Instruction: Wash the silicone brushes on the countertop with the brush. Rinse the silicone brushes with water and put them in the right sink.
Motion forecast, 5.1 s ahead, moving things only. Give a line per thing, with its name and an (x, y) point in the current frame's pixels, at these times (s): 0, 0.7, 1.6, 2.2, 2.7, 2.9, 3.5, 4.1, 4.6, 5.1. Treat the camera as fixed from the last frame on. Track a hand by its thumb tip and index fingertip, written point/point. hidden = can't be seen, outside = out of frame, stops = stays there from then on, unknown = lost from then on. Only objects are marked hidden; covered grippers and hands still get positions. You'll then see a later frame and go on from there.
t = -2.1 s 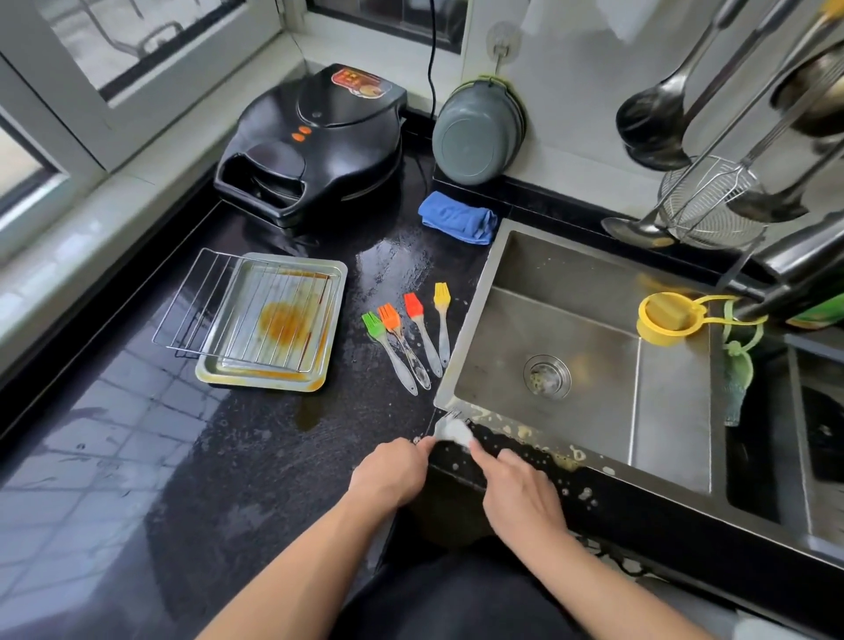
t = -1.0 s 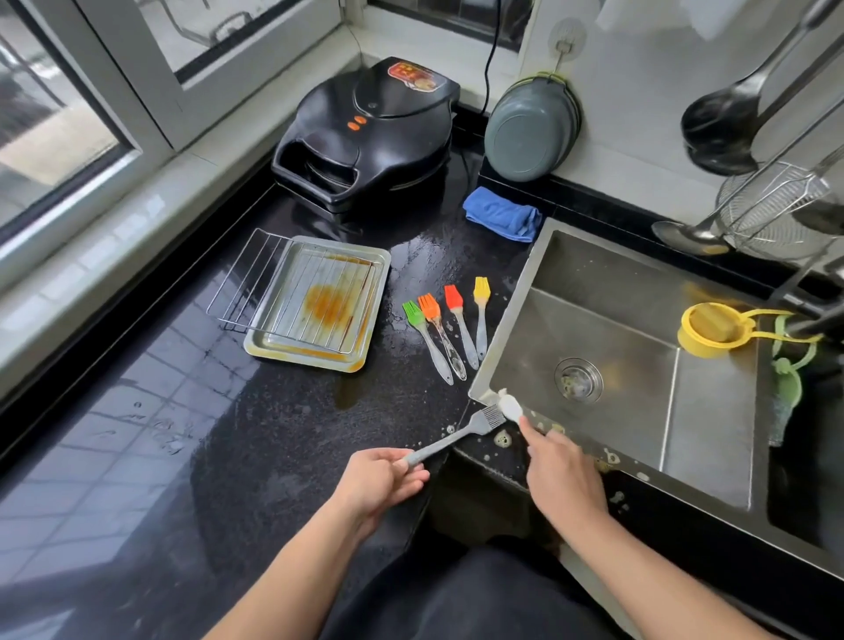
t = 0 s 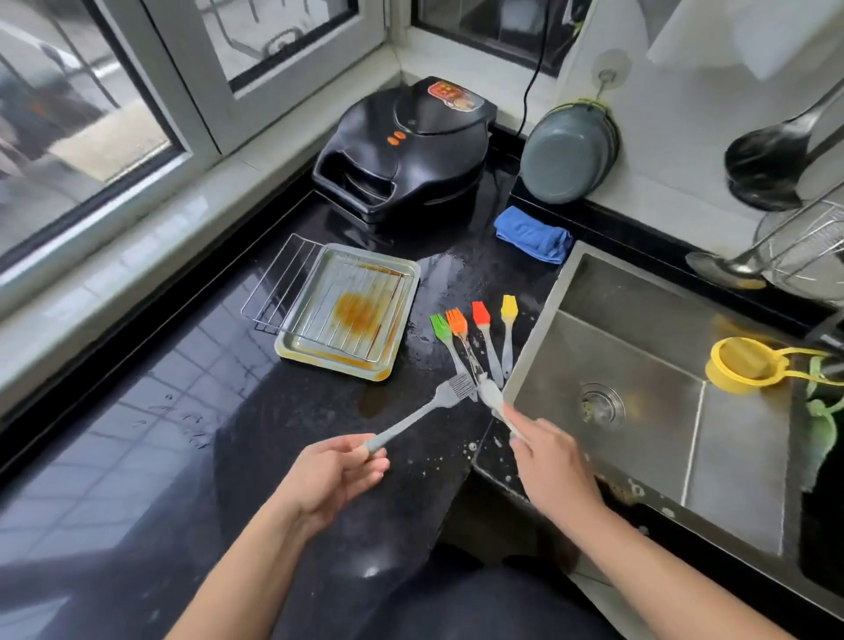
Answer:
gray silicone brush: (419, 413) (317, 385) (630, 385) (641, 401) (652, 412) (672, 408) (731, 409) (689, 386) (630, 412) (675, 407)
white scrubbing brush: (509, 420) (395, 376) stops
bunch of colorful silicone brushes: (479, 346) (479, 346) (494, 329) (502, 319) (495, 316) (508, 311) (708, 397) (686, 368) (620, 390) (667, 387)
thin metal faucet lever: (843, 317) (843, 317) (843, 317) (843, 317) (843, 317) (843, 317) (843, 317) (841, 310) (826, 322) (826, 322)
left hand: (368, 457)/(381, 446) (326, 440)/(332, 422) (517, 337)/(473, 325) (493, 337)/(484, 316) (490, 335)/(472, 320) (504, 325)/(488, 326) (720, 422)/(740, 427) (686, 385)/(700, 379) (624, 401)/(644, 398) (669, 392)/(702, 405)
right hand: (519, 440)/(504, 404) (416, 387)/(414, 376) (621, 390)/(614, 394) (632, 405)/(624, 409) (643, 413)/(633, 415) (665, 408)/(654, 408) (731, 430)/(721, 404) (808, 354)/(834, 319) (662, 398)/(672, 393) outside

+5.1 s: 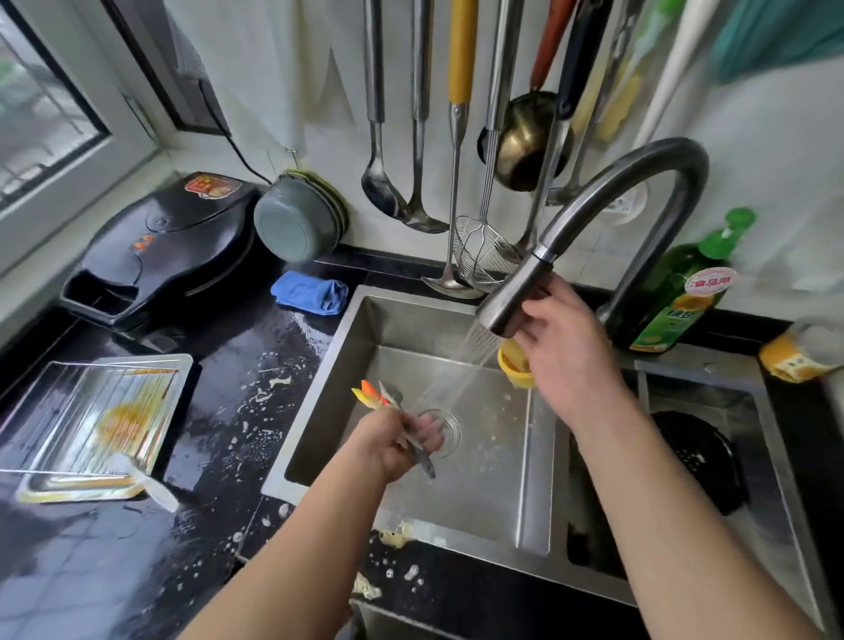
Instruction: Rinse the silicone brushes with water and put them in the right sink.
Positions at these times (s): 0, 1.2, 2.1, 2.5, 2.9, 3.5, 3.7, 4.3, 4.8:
gray silicone brush: (409, 433) (422, 448) (419, 456) (425, 451) (426, 440) (427, 429) (427, 426) (436, 423) (440, 439)
bunch of colorful silicone brushes: (389, 417) (420, 421) (428, 430) (429, 430) (423, 423) (418, 419) (420, 419) (427, 420) (434, 427)
pull-out faucet spray head: (513, 294) (451, 387) (461, 355) (449, 360) (451, 375) (458, 392) (439, 379) (436, 380) (447, 359)
left hand: (405, 418)/(429, 423) (415, 398)/(441, 424) (425, 422)/(437, 443) (441, 443)/(439, 444) (427, 411)/(436, 430) (440, 425)/(435, 413) (436, 435)/(443, 413) (442, 438)/(451, 420) (449, 449)/(453, 437)
right hand: (517, 304)/(514, 271) (445, 386)/(454, 370) (460, 353)/(468, 338) (449, 358)/(457, 342) (454, 375)/(459, 361) (468, 393)/(471, 380) (447, 378)/(452, 365) (451, 381)/(455, 370) (459, 354)/(467, 343)

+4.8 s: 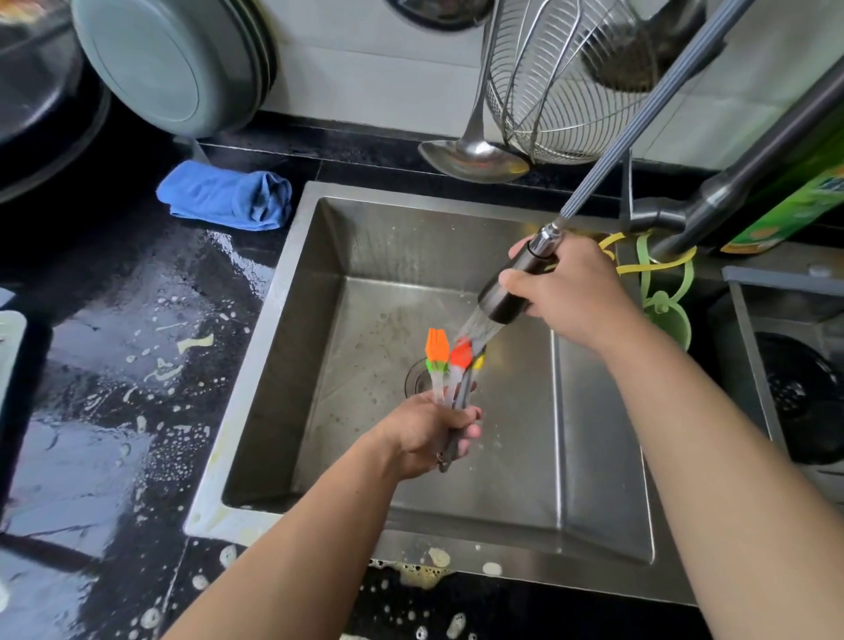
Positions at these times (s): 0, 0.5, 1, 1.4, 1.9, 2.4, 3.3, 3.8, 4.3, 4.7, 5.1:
gray silicone brush: (460, 402) (453, 409) (436, 405) (434, 420) (444, 395) (443, 368) (379, 374) (454, 408) outside outside outside
bunch of colorful silicone brushes: (448, 387) (451, 393) (440, 395) (446, 403) (448, 389) (444, 381) (367, 377) (450, 401) (834, 433) (827, 457) (827, 457)
pull-out faucet spray head: (518, 278) (519, 290) (514, 301) (520, 285) (514, 296) (536, 299) (715, 28) stops
thin metal faucet lever: (628, 187) (628, 187) (628, 187) (628, 187) (628, 187) (628, 187) (682, 143) (654, 169) stops
left hand: (476, 416)/(477, 398) (447, 362)/(476, 404) (456, 381)/(459, 408) (462, 389)/(459, 415) (462, 422)/(472, 390) (457, 377)/(465, 393) (365, 411)/(352, 415) (485, 435)/(481, 470) outside outside (489, 567)/(500, 495)
right hand: (498, 274)/(507, 256) (494, 284)/(500, 266) (491, 295)/(497, 278) (498, 279)/(505, 262) (499, 292)/(503, 273) (487, 315)/(496, 300) (671, 189)/(663, 142) (735, 394)/(702, 372) outside outside (649, 519)/(657, 529)

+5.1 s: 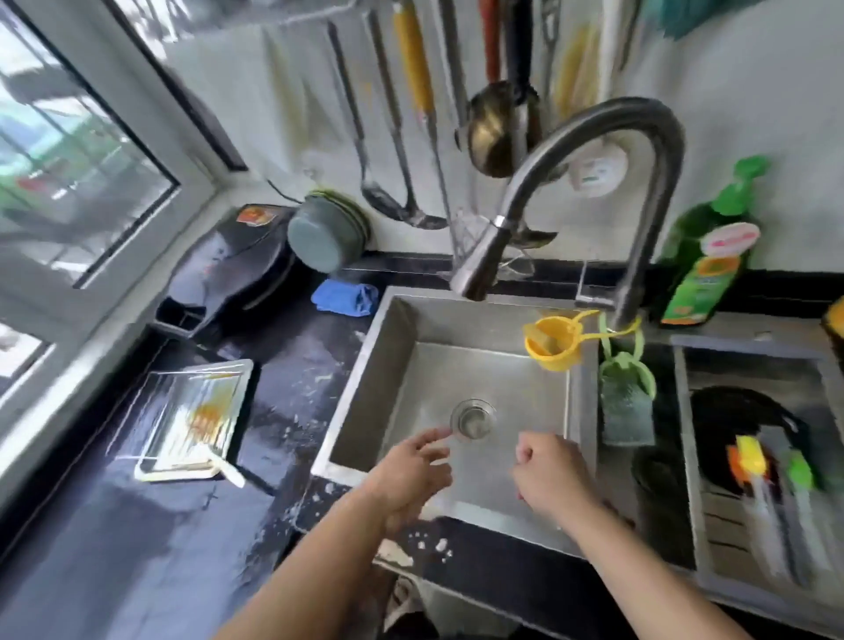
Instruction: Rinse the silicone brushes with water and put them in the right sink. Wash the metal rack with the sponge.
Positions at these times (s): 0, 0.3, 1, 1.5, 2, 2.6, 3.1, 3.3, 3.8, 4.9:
white scrubbing brush: (222, 465) (222, 465) (257, 434) (277, 448) stops
metal wire rack: (178, 416) (178, 416) (166, 413) (158, 416) (421, 441) (423, 438) (399, 431) (389, 450) (394, 488) (212, 449)
green striped sponge: (626, 409) (626, 409) (626, 409) (626, 409) (626, 409) (626, 409) (636, 415) (612, 399) (441, 531) (407, 530)
left hand: (440, 482)/(453, 452) (255, 512)/(265, 496) (123, 442)/(118, 439) (107, 476)/(96, 469) (357, 472)/(361, 467) (373, 467)/(394, 459) (353, 477)/(370, 466) (340, 501)/(356, 489) (343, 492)/(342, 500) (184, 489)/(182, 491)
right hand: (533, 475)/(531, 477) (346, 455)/(359, 428) (255, 457)/(251, 462) (282, 441)/(289, 459) (511, 467)/(496, 467) (613, 388)/(610, 407) (636, 398)/(655, 422) (603, 382)/(614, 385) (429, 511)/(446, 500) (410, 529)/(421, 517)

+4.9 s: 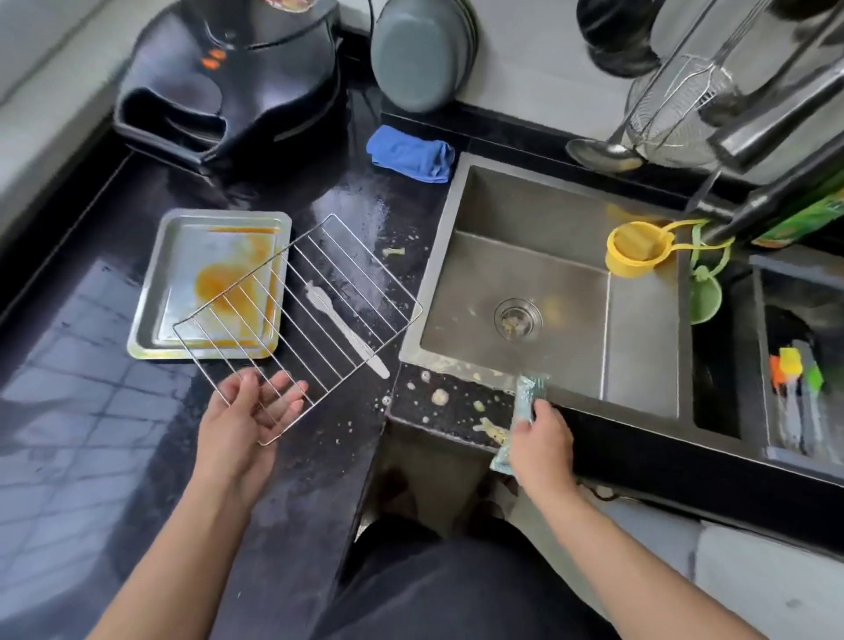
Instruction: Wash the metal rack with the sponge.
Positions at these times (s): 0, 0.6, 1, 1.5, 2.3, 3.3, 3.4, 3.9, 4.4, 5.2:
metal wire rack: (301, 323) (251, 319) (322, 313) (460, 368) (463, 369) (449, 385) (451, 384) (450, 353) (447, 331) (443, 325)
green striped sponge: (521, 420) (367, 345) (488, 317) (477, 408) (496, 318) (455, 327) (474, 333) (493, 299) (541, 300) (515, 339)
left hand: (254, 373)/(258, 376) (197, 375)/(205, 375) (261, 360)/(270, 363) (405, 369)/(406, 377) (399, 369)/(399, 376) (445, 381)/(429, 336) (445, 380)/(431, 337) (452, 349)/(421, 311) (443, 324)/(417, 286) (440, 318)/(412, 281)
right hand: (531, 419)/(532, 407) (372, 342)/(375, 330) (497, 315)/(491, 303) (493, 436)/(473, 407) (519, 345)/(497, 313) (446, 322)/(450, 326) (469, 326)/(483, 335) (495, 296)/(496, 302) (542, 286)/(541, 276) (511, 323)/(515, 337)

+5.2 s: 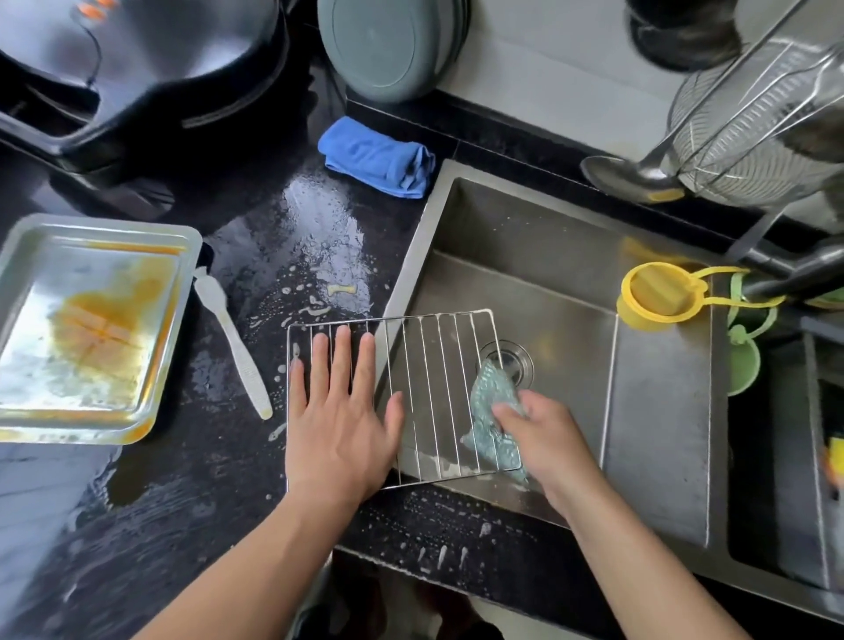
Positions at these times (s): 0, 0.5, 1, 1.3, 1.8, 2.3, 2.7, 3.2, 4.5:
metal wire rack: (398, 400) (406, 344) (415, 347) stops
green striped sponge: (496, 420) (502, 386) (489, 328) (494, 362) (504, 419) (529, 278) (467, 364) (452, 345) (437, 301)
left hand: (395, 391)/(361, 335) (406, 328)/(371, 278) (413, 333)/(382, 275) (413, 333)/(381, 277) (414, 331)/(382, 276) (413, 327)/(382, 276) (398, 321)/(381, 275) (397, 324)/(381, 277) (398, 329)/(379, 283)
right hand: (491, 399)/(497, 414) (491, 376)/(490, 382) (476, 327)/(482, 327) (482, 358)/(486, 351) (493, 410)/(489, 403) (539, 278)/(564, 249) (469, 389)/(471, 345) (455, 355)/(457, 311) (466, 311)/(465, 296)

